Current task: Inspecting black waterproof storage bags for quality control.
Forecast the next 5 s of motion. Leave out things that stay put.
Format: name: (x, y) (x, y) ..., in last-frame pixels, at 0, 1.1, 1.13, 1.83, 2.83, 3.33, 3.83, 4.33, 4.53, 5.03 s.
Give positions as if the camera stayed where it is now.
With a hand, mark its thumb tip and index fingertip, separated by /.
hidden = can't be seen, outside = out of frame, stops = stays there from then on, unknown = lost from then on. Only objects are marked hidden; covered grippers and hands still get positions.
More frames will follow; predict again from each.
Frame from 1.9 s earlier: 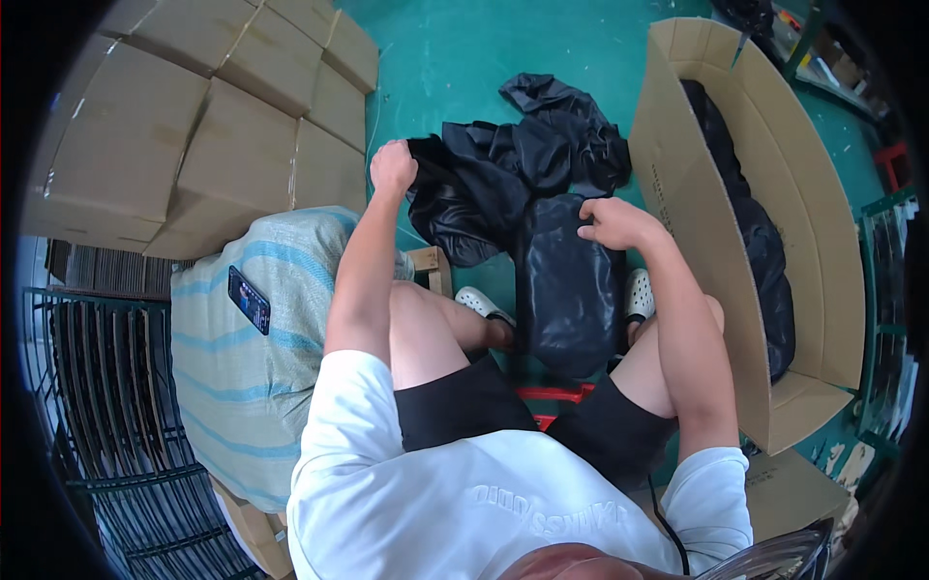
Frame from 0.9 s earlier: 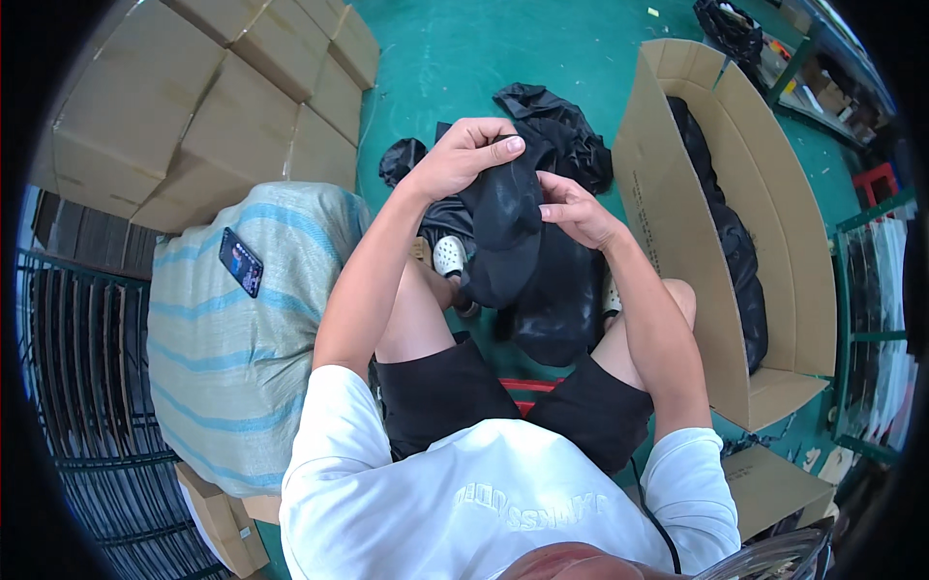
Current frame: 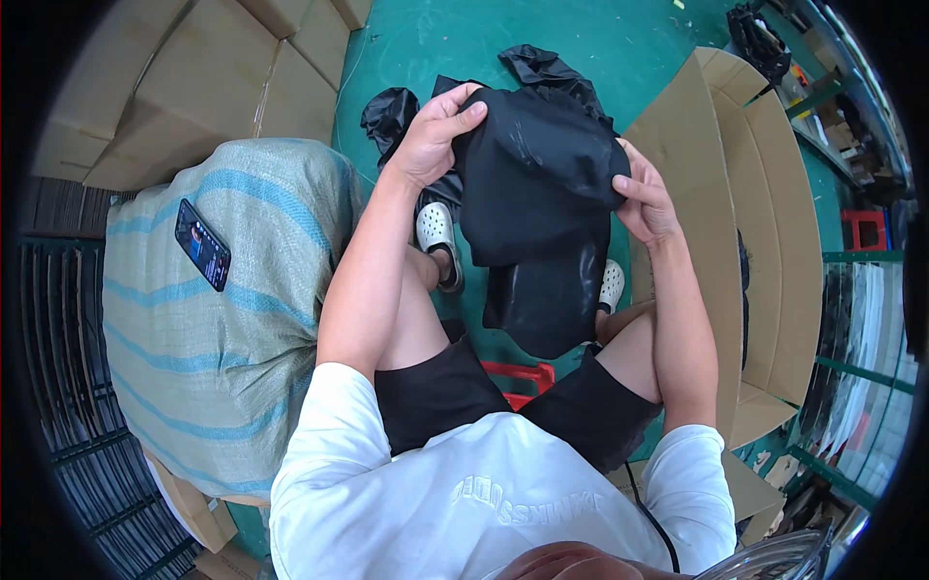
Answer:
black waterproof storage bag: (537, 177) (525, 202) (530, 203) (563, 268) (561, 196) (586, 250) (561, 222) (587, 215) (594, 234) (583, 240)
left hand: (486, 107)/(497, 105) (444, 89)/(420, 81) (458, 91)/(427, 77) (568, 224)/(537, 218) (496, 118)/(489, 99) (579, 239)/(558, 229) (541, 160)/(553, 163) (514, 157)/(544, 158) (535, 234)/(582, 218) (529, 204)/(571, 183)
right hand: (615, 178)/(599, 142) (593, 177)/(570, 173) (594, 176)/(571, 171) (566, 206)/(556, 220) (615, 190)/(603, 193) (589, 230)/(585, 228) (611, 264)/(590, 237) (681, 179)/(659, 168) (667, 176)/(647, 167) (697, 284)/(619, 210)

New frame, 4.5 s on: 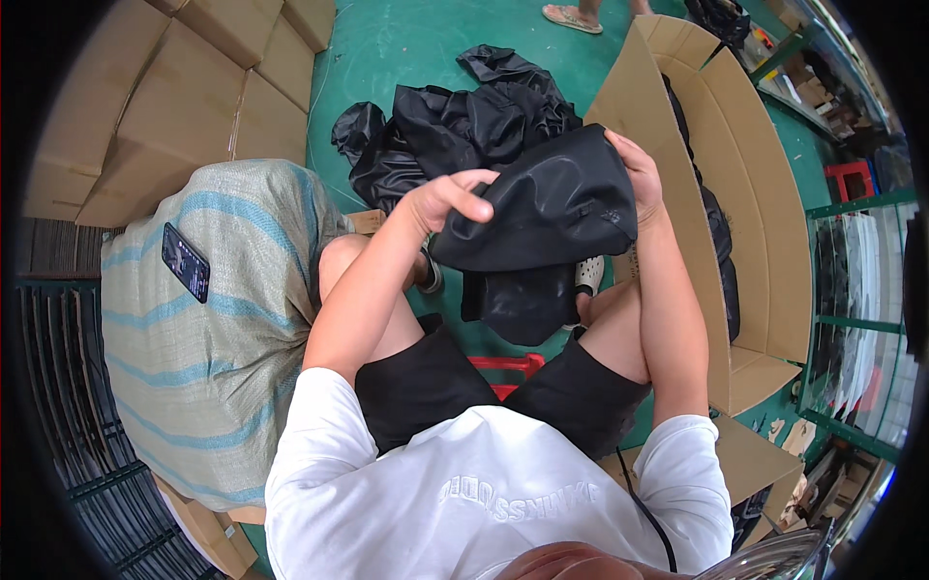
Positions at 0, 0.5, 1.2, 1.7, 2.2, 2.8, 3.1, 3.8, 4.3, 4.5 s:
black waterproof storage bag: (540, 206) (524, 211) (531, 204) (547, 209) (524, 235) (498, 304) (512, 330) (511, 335) (424, 304) (332, 294)
left hand: (476, 212)/(526, 192) (466, 183)/(505, 158) (478, 158)/(508, 129) (492, 156)/(509, 148) (483, 182)/(497, 183) (444, 245)/(470, 254) (411, 255)/(443, 263) (434, 285)/(439, 294) (194, 170)/(232, 148) (136, 177)/(168, 146)
right hand: (610, 140)/(586, 133) (650, 237)/(562, 178) (611, 189)/(578, 156) (641, 153)/(620, 137) (585, 194)/(577, 185) (567, 335)/(552, 301) (627, 298)/(611, 288) (619, 274)/(609, 284) (679, 163)/(660, 147) (615, 253)/(616, 247)

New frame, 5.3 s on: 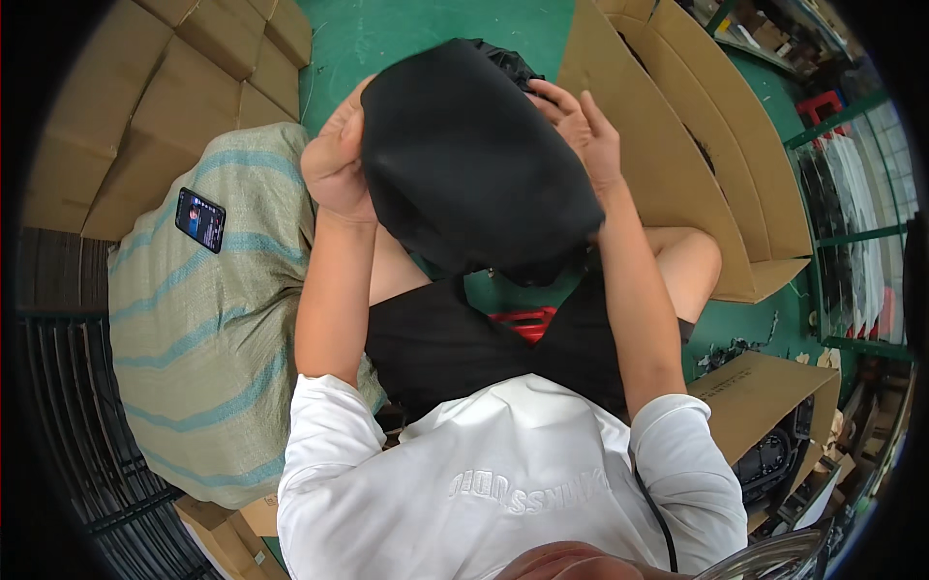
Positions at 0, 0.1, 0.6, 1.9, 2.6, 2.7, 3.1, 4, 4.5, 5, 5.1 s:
black waterproof storage bag: (476, 157) (478, 191) (453, 292) (516, 198) (523, 219) (523, 216) (528, 215) (539, 203) (536, 208) (522, 216) (518, 215)
left hand: (331, 127)/(396, 73) (343, 117)/(410, 86) (361, 207)/(387, 234) (465, 131)/(467, 140) (473, 150)/(473, 157) (469, 149)/(469, 158) (468, 179)/(477, 194) (484, 261)/(486, 267) (475, 268)/(483, 276) (461, 269)/(476, 280) (450, 261)/(468, 270)
right hand: (587, 99)/(540, 92) (610, 125)/(521, 116) (535, 311)/(544, 314) (548, 122)/(547, 126) (560, 143)/(562, 147) (562, 142)/(564, 148) (579, 170)/(574, 177) (592, 222)/(596, 221) (586, 234)/(591, 240) (592, 235)/(593, 248) (590, 221)/(592, 233)

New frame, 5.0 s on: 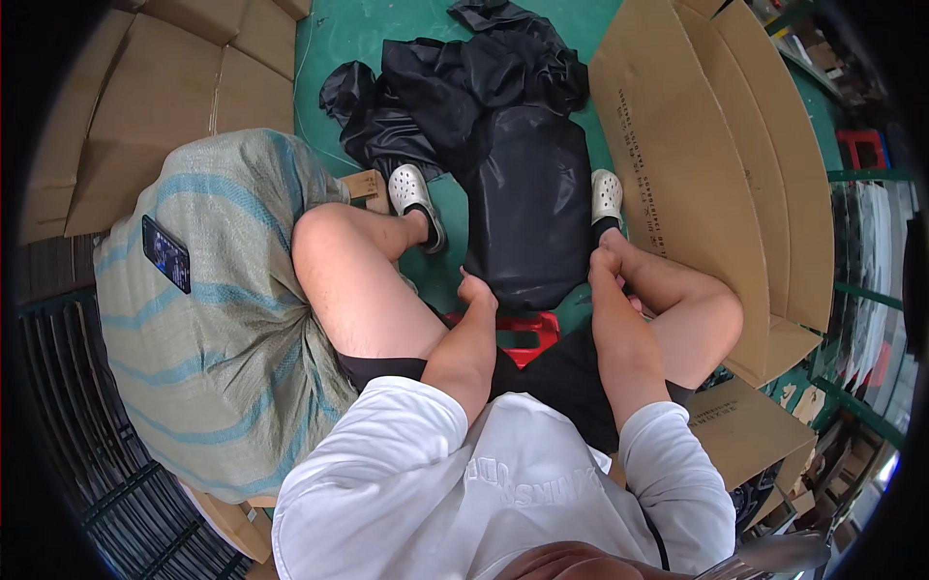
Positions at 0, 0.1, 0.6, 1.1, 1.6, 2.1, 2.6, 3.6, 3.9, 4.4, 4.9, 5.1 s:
black waterproof storage bag: (528, 210) (524, 210) (537, 180) (524, 178) (527, 175) (511, 178) (506, 269) stops
black waterproof storage bag: hidden hidden hidden hidden hidden hidden (450, 103) (434, 87) (477, 128) (515, 115) (556, 151) (534, 189)
left hand: (456, 266)/(472, 277) (445, 257)/(464, 266) (467, 165)/(473, 182) (468, 154)/(473, 162) (464, 152)/(474, 158) (439, 165)/(440, 170) (472, 137)/(466, 141) (384, 30)/(389, 37) (431, 103)/(435, 105) (460, 97)/(464, 103) (496, 148)/(554, 157) (528, 165)/(520, 128)
right hand: (601, 239)/(601, 252) (602, 227)/(602, 238) (537, 170)/(552, 141) (596, 165)/(588, 177) (588, 176)/(584, 181) (536, 174)/(552, 159) (529, 194)/(540, 175) (494, 136)/(493, 128) (542, 107)/(509, 101) (563, 86)/(538, 74) (677, 148)/(612, 95) (687, 237)/(578, 161)

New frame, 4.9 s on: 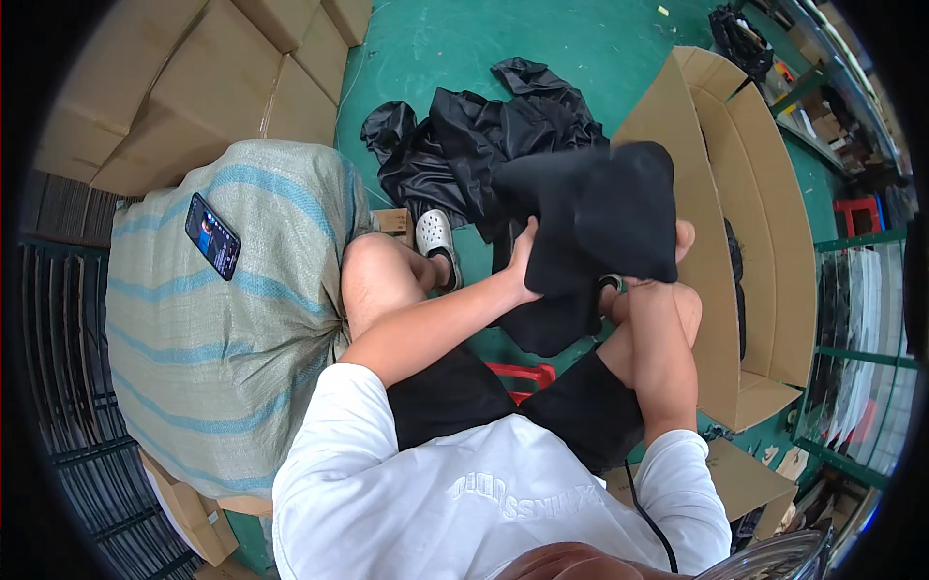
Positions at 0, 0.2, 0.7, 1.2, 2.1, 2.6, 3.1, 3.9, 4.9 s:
black waterproof storage bag: (588, 217) (570, 247) (516, 193) (533, 212) (594, 195) (588, 225) (547, 196) (555, 173) (571, 176)
left hand: (535, 208)/(580, 222) (564, 226)/(560, 194) (473, 156)/(483, 137) (498, 182)/(516, 179) (500, 163)/(531, 179) (520, 181)/(553, 190) (487, 150)/(518, 146) (428, 148)/(425, 127) (445, 147)/(459, 133)
right hand: (685, 224)/(641, 179) (686, 293)/(614, 229) (644, 241)/(611, 203) (592, 175)/(575, 156) (694, 227)/(679, 163) (696, 225)/(674, 171) (636, 167)/(606, 170) (688, 162)/(671, 147) (702, 174)/(682, 150)

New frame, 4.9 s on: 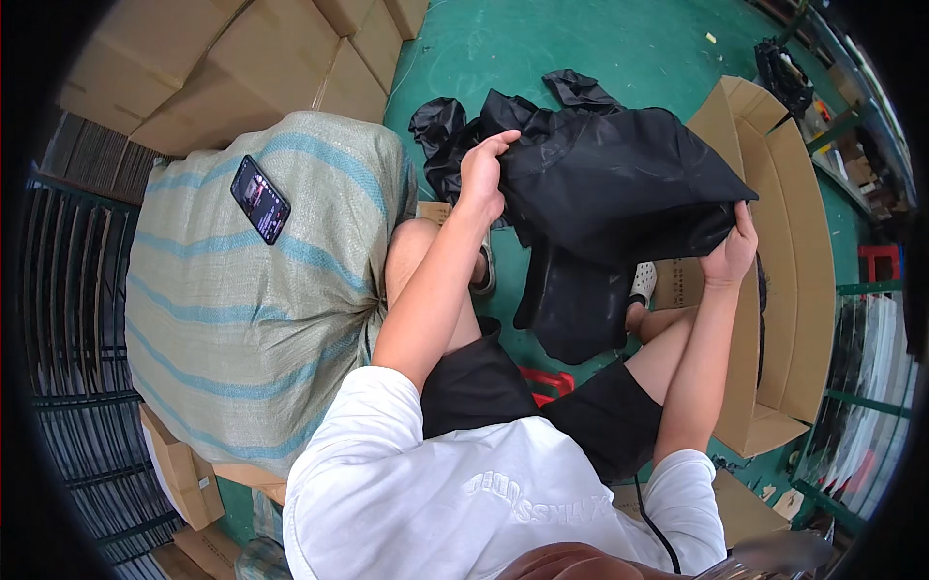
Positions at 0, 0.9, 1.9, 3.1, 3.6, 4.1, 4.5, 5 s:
black waterproof storage bag: (621, 188) (609, 199) (595, 221) (589, 238) (588, 455) (586, 265) (580, 275) (574, 280)
left hand: (503, 145)/(518, 134) (481, 116)/(544, 115) (523, 139)/(537, 107) (548, 159)/(555, 129) (501, 424)/(545, 400) (567, 174)/(565, 165) (567, 183)/(563, 176) (555, 195)/(547, 197)
right hand: (741, 201)/(725, 176) (734, 221)/(717, 188) (698, 232)/(689, 232) (652, 267)/(640, 256) (687, 439)/(680, 424) (651, 216)/(644, 216) (636, 216)/(634, 217) (639, 236)/(635, 238)

